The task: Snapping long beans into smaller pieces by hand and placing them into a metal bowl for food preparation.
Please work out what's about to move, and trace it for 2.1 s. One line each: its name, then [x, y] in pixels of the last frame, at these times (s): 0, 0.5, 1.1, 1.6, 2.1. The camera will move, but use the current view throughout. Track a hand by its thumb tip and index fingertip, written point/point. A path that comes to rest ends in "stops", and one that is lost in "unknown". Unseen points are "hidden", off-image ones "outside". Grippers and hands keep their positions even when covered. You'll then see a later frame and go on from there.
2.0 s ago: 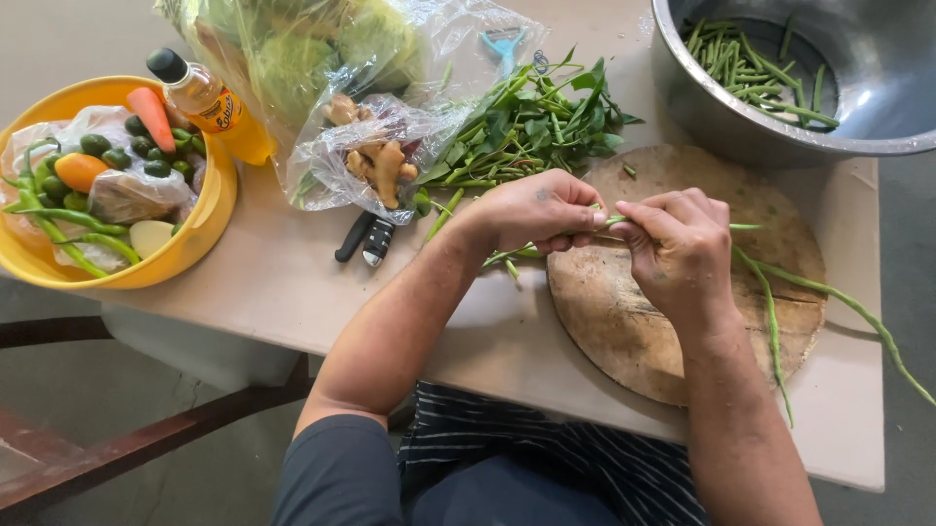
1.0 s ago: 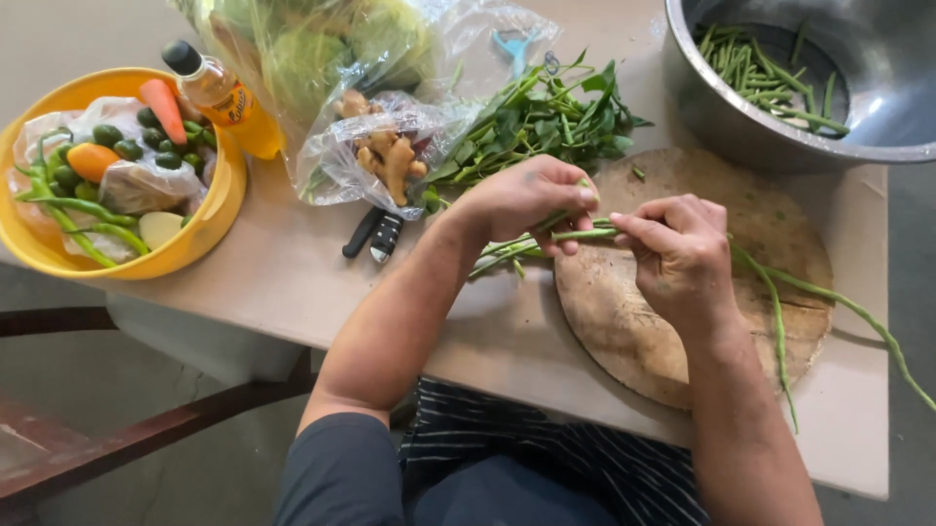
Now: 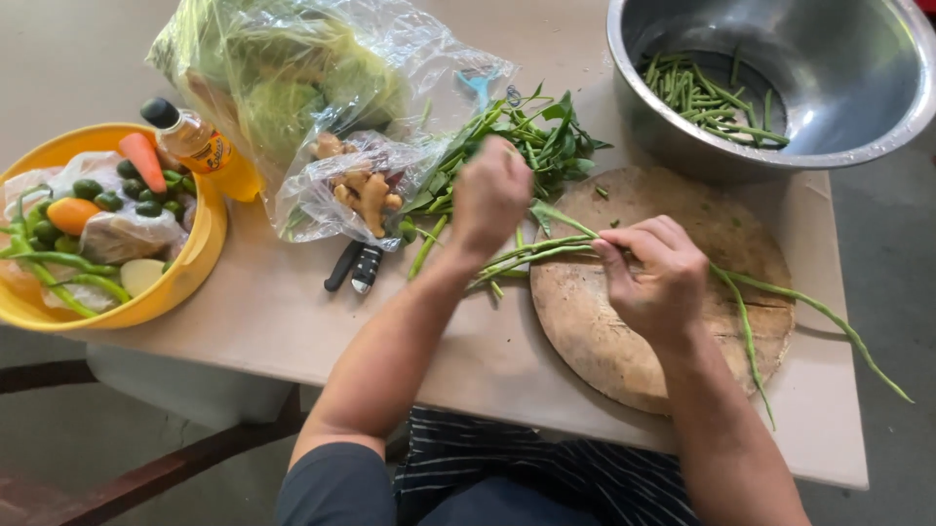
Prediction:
long green bean: [582, 228] [586, 248] [573, 233] [587, 251] [601, 234]
left hand: [532, 168]/[531, 174] [578, 249]/[577, 257] [535, 173]/[529, 176] [585, 249]/[584, 264] [594, 236]/[598, 239]

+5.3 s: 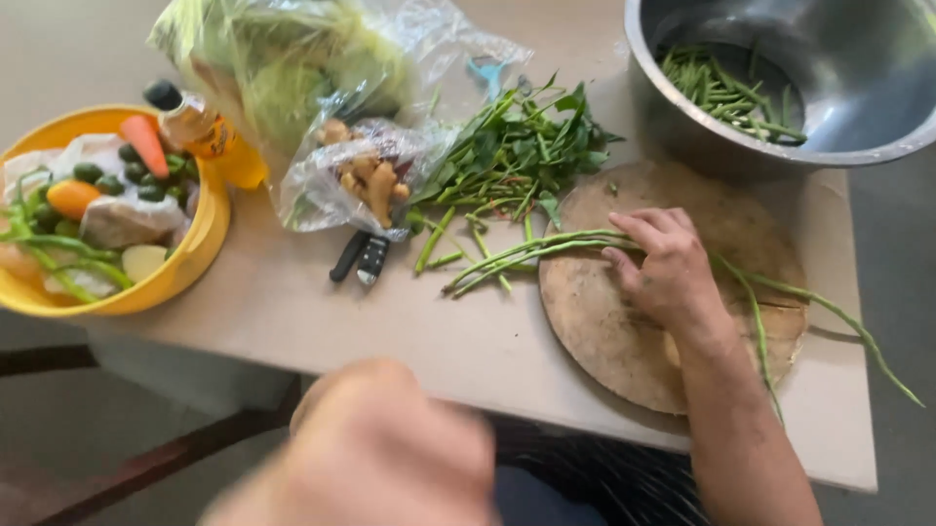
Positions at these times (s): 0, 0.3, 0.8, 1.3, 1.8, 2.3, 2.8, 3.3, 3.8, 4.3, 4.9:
long green bean: [702, 251] [702, 251] [688, 247] [710, 248] [629, 166] [603, 162] [691, 268] [683, 241] [685, 230] [725, 262] [737, 283]
left hand: [583, 357]/[646, 393] [499, 211]/[498, 220] [536, 199]/[539, 199] [558, 181]/[556, 184] [338, 85]/[363, 108] [229, 114]/[264, 134] [588, 203]/[576, 210] [527, 176]/[513, 179] [550, 203]/[551, 200] [605, 230]/[605, 221] [599, 225]/[586, 234]
right hand: [604, 251]/[612, 215] [610, 250]/[612, 222] [620, 220]/[622, 205] [633, 217]/[640, 204] [702, 195]/[717, 186] [794, 203]/[827, 181] [728, 216]/[745, 182] [642, 222]/[635, 228] [656, 212]/[647, 213] [612, 225]/[613, 219] [602, 233]/[599, 232]

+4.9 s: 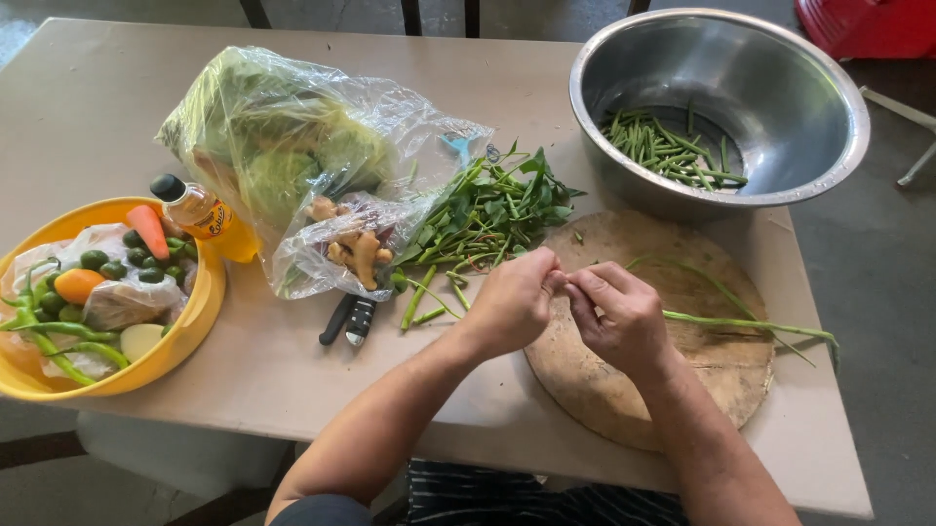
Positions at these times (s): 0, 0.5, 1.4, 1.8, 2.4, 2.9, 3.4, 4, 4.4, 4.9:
long green bean: [684, 319] [686, 318] [689, 305] [672, 295] [643, 280] [651, 284] [659, 289] [668, 303] [657, 301] [683, 302]
left hand: [564, 274]/[554, 282] [564, 265]/[566, 288] [514, 256]/[510, 243] [556, 279]/[551, 276] [512, 237]/[525, 266] [535, 280]/[541, 295] [530, 269]/[523, 269] [467, 196]/[469, 210] [539, 275]/[547, 293] [543, 277]/[532, 285]
right hand: [566, 281]/[563, 281] [571, 285]/[569, 281] [589, 269]/[580, 263] [553, 287]/[568, 278] [591, 267]/[591, 262] [579, 274]/[587, 265] [579, 270]/[589, 261] [580, 279]/[585, 274] [561, 289]/[561, 287] [576, 279]/[581, 269]

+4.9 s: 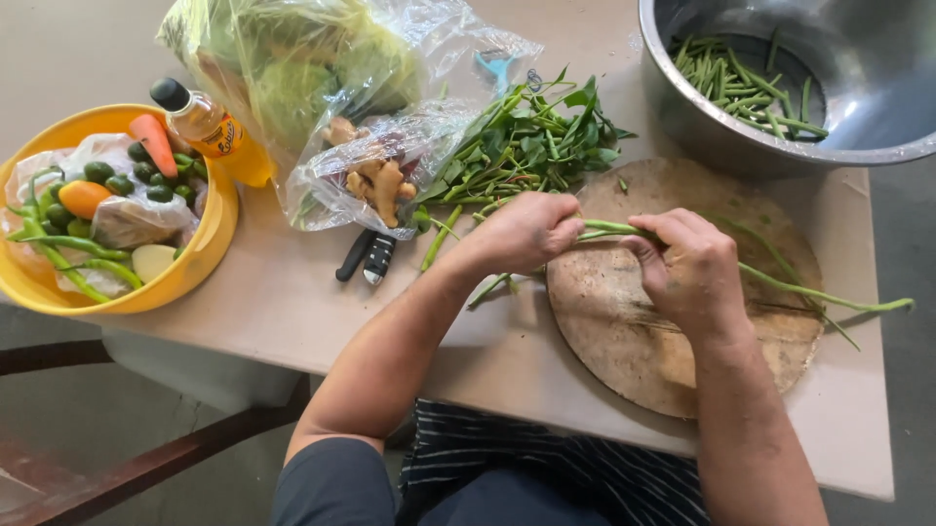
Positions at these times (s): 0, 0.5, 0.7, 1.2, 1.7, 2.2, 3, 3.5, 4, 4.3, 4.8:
long green bean: [739, 266] [728, 271] [726, 276] [709, 268] [732, 268] [716, 276] [707, 274] [708, 267] [721, 267] [706, 249] [698, 265]
left hand: [582, 225]/[566, 233] [571, 177]/[561, 181] [540, 149]/[531, 160] [583, 230]/[587, 246] [584, 231]/[581, 245] [562, 179]/[551, 183] [531, 148]/[533, 143] [584, 231]/[586, 243] [582, 233]/[570, 244] [578, 215]/[568, 211] [572, 191]/[568, 186]
right hand: [619, 231]/[627, 221] [614, 225]/[622, 219] [612, 234]/[618, 231] [598, 245]/[599, 233] [612, 234]/[623, 219] [606, 228]/[615, 222] [615, 227]/[622, 224] [602, 242]/[604, 241] [623, 233]/[625, 223] [624, 228]/[630, 223] [616, 228]/[623, 224]

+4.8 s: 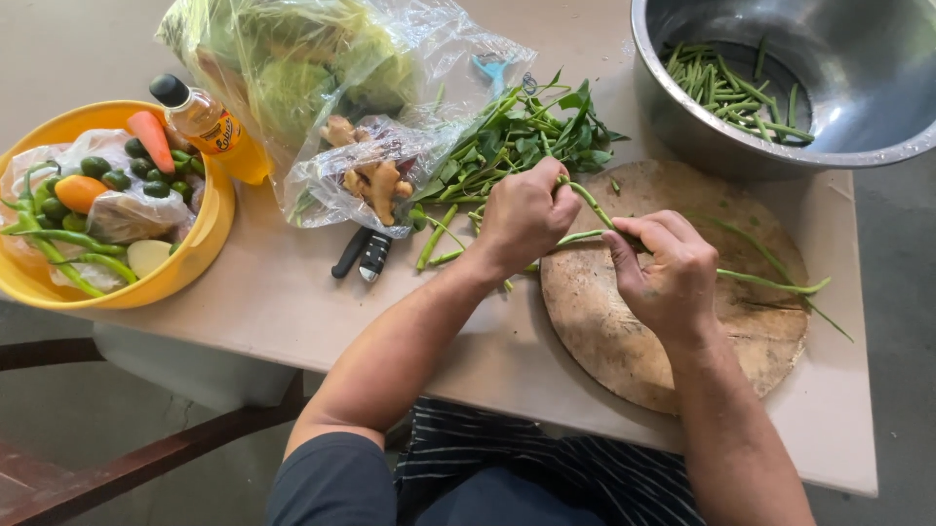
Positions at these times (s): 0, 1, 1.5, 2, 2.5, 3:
long green bean: [687, 264] [729, 265] [735, 271] [724, 269] [739, 277] [727, 279]
left hand: [566, 192]/[561, 188] [677, 119]/[676, 121] [624, 216]/[619, 216] [621, 225]/[619, 223] [627, 248]/[630, 248] [631, 242]/[631, 232]
right hand: [608, 228]/[615, 224] [643, 229]/[643, 230] [641, 224]/[639, 224] [639, 227]/[640, 233] [693, 212]/[682, 219] [618, 243]/[633, 231]

